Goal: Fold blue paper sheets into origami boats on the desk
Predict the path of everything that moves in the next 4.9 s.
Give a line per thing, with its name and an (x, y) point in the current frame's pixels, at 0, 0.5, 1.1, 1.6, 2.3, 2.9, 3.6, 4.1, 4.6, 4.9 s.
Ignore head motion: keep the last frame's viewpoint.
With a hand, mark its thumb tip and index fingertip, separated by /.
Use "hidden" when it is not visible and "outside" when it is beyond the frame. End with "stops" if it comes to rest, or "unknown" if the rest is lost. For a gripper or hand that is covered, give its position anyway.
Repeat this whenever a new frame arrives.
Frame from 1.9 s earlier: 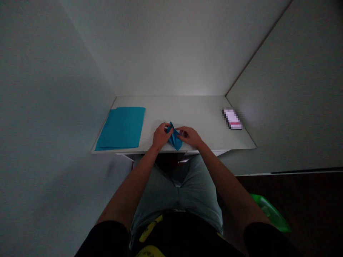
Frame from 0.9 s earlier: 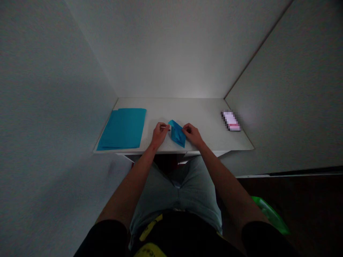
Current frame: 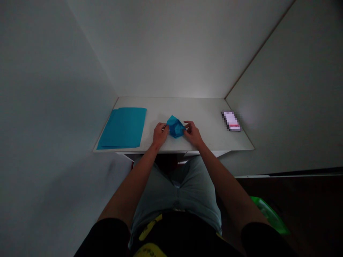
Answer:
blue paper sheet: (176, 127) (175, 127) (174, 128) (175, 128) (182, 130) (175, 131) (180, 130) (185, 134) stops
left hand: (168, 126)/(169, 127) (166, 123)/(168, 127) (165, 126)/(165, 128) (172, 126)/(171, 126) (177, 131)/(177, 131) (168, 126)/(168, 128) (155, 123)/(155, 125) (169, 129)/(167, 123) (177, 138)/(174, 129) (177, 138)/(174, 129)
right hand: (183, 130)/(184, 122) (180, 132)/(183, 123) (180, 131)/(179, 127) (173, 126)/(175, 121) (180, 122)/(181, 120) (185, 118)/(186, 120) (207, 116)/(207, 118) (204, 118)/(204, 118) (184, 132)/(184, 125) (191, 132)/(192, 124)

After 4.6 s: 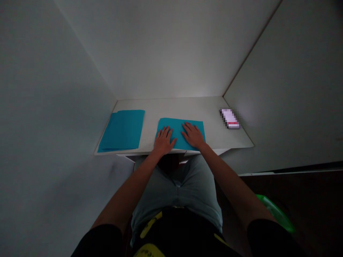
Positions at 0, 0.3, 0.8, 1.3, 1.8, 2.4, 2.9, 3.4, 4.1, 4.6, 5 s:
blue paper sheet: (180, 134) (181, 134) (178, 137) (178, 138) (164, 126) (129, 131) (126, 133) (124, 132) (123, 133) (123, 131) (156, 132)
left hand: (175, 138)/(171, 129) (174, 138)/(172, 130) (162, 136)/(153, 129) (162, 134)/(156, 129) (139, 119)/(141, 121) (113, 112)/(114, 112) (145, 122)/(144, 116) (142, 121)/(142, 117) (128, 151)/(131, 148) (124, 142)/(127, 140) (167, 143)/(170, 142)
right hand: (182, 132)/(182, 125) (188, 132)/(189, 123) (185, 137)/(193, 130) (184, 138)/(193, 131) (191, 131)/(193, 125) (187, 134)/(190, 129) (187, 134)/(190, 129) (186, 134)/(190, 129) (186, 134)/(189, 130) (185, 133)/(189, 129) (191, 130)/(189, 126)

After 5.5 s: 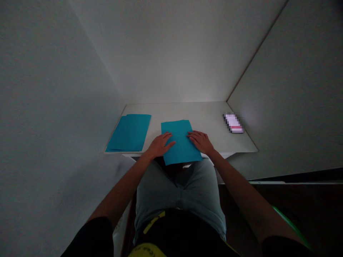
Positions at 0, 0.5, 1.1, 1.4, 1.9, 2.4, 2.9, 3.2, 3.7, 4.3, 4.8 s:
blue paper sheet: (180, 141) (180, 145) (181, 145) (180, 133) (179, 136) (177, 135) (180, 136) (183, 137) (181, 136) stops
left hand: (175, 144)/(174, 137) (164, 156)/(168, 142) (164, 147)/(168, 141) (167, 136)/(164, 132) (171, 141)/(172, 131) (174, 142)/(172, 131) (174, 142)/(172, 132) (170, 136)/(172, 132) (179, 146)/(180, 138) (177, 140)/(178, 135) (177, 138)/(168, 129)
right hand: (190, 138)/(186, 137) (195, 150)/(189, 141) (196, 151)/(191, 143) (194, 137)/(196, 132) (188, 140)/(184, 130) (180, 136)/(180, 128) (188, 136)/(189, 127) (190, 146)/(190, 137) (189, 147)/(190, 140) (189, 143)/(186, 139) (187, 145)/(185, 141)

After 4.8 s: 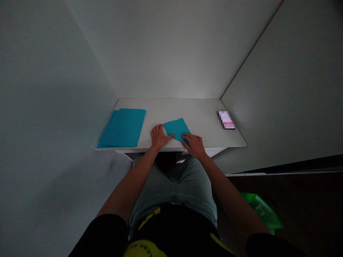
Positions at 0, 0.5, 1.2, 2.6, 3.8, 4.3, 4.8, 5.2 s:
blue paper sheet: (177, 130) (178, 128) (181, 129) (179, 135) (180, 138) (182, 138) (180, 137) (180, 143)
left hand: (173, 133)/(164, 125) (173, 133)/(166, 126) (173, 133)/(173, 125) (177, 144)/(177, 137) (174, 142)/(174, 141) (179, 143)/(182, 141) (176, 149)/(176, 137) (167, 149)/(173, 145)
right hand: (183, 141)/(181, 137) (182, 141)/(181, 137) (180, 144)/(180, 136) (181, 141)/(184, 131) (185, 142)/(186, 138) (188, 136)/(186, 133) (184, 148)/(185, 137) (193, 150)/(188, 144)

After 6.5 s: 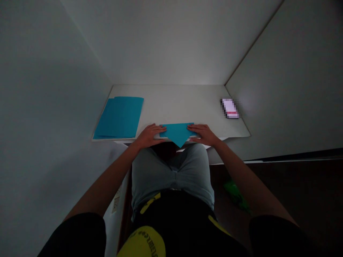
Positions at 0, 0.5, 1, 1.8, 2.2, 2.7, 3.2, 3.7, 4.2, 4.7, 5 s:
blue paper sheet: (177, 133) (178, 135) (178, 130) (179, 129) (178, 132) (180, 138) (179, 120) (178, 121) (179, 120) (181, 119) (180, 117)
left hand: (164, 140)/(167, 130) (164, 135)/(166, 131) (165, 130)/(162, 122) (166, 128)/(165, 125) (163, 128)/(169, 126) (166, 138)/(168, 136) (166, 125)/(166, 123) (169, 128)/(170, 127) (167, 125)/(171, 121) (171, 123)/(172, 118) (171, 122)/(173, 116)
right hand: (190, 138)/(186, 128) (191, 133)/(187, 131) (190, 126)/(188, 119) (189, 125)/(189, 117) (191, 128)/(186, 126) (192, 137)/(189, 133) (191, 123)/(191, 123) (189, 126)/(190, 125) (187, 126)/(189, 121) (188, 124)/(190, 119) (182, 121)/(187, 116)

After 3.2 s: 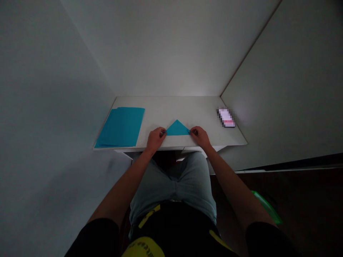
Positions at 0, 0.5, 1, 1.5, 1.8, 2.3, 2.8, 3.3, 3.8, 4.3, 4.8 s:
blue paper sheet: (177, 129) (177, 131) (178, 129) (179, 128) (179, 126) (175, 124) (175, 131) (178, 133) (178, 135) (179, 136) (178, 144)
left hand: (165, 134)/(166, 132) (168, 137)/(169, 136) (167, 134)/(170, 130) (170, 132)/(172, 127) (170, 132)/(172, 126) (171, 133)/(170, 121) (168, 129)/(168, 121) (170, 137)/(176, 132) (172, 135)/(173, 135) (170, 135)/(177, 130) (173, 149)/(178, 139)
right hand: (190, 132)/(190, 132) (187, 135)/(188, 134) (186, 135)/(187, 130) (186, 133)/(188, 128) (181, 130)/(185, 125) (177, 128)/(182, 121) (182, 130)/(179, 121) (183, 137)/(180, 132) (185, 133)/(184, 134) (187, 134)/(180, 130) (182, 152)/(179, 140)

